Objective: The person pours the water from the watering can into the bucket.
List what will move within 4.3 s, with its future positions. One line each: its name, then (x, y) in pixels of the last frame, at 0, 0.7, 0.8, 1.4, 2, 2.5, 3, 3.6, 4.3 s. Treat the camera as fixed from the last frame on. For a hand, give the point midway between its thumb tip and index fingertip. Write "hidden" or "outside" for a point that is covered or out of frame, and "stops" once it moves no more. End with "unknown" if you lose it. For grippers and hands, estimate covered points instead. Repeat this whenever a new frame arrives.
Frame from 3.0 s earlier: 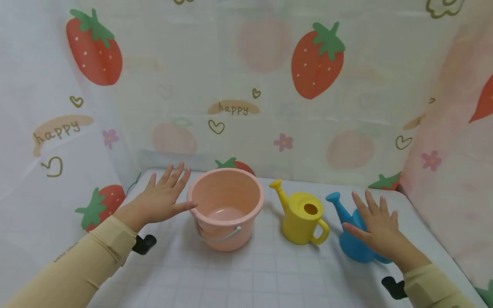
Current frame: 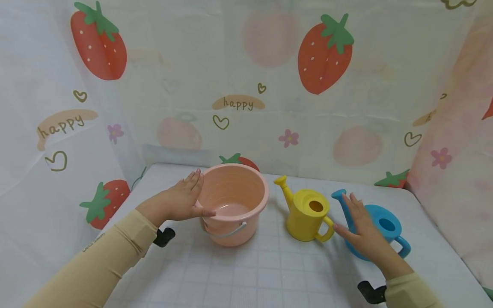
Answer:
yellow watering can: (307, 216) (307, 216) (307, 216) (307, 216) (306, 216) (308, 217) (310, 220) (313, 222) (318, 213)

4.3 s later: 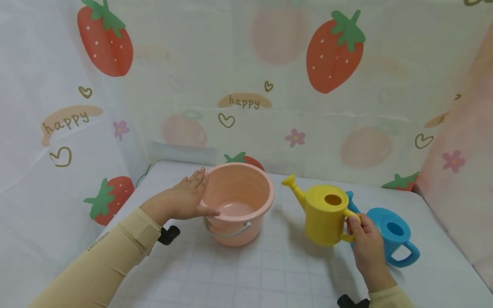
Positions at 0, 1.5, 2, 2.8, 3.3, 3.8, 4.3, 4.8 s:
yellow watering can: (325, 216) (330, 187) (322, 186) (315, 192) stops
right hand: (339, 212) (348, 181) (340, 178) (333, 180) (332, 178) (328, 178) (324, 179) (323, 177)

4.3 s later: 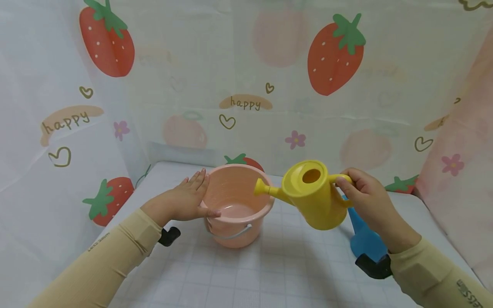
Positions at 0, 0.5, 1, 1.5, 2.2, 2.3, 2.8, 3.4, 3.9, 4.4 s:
right hand: (326, 181) (325, 179) (324, 176) (320, 176) (317, 175) (317, 174) (318, 174) (315, 172) stops

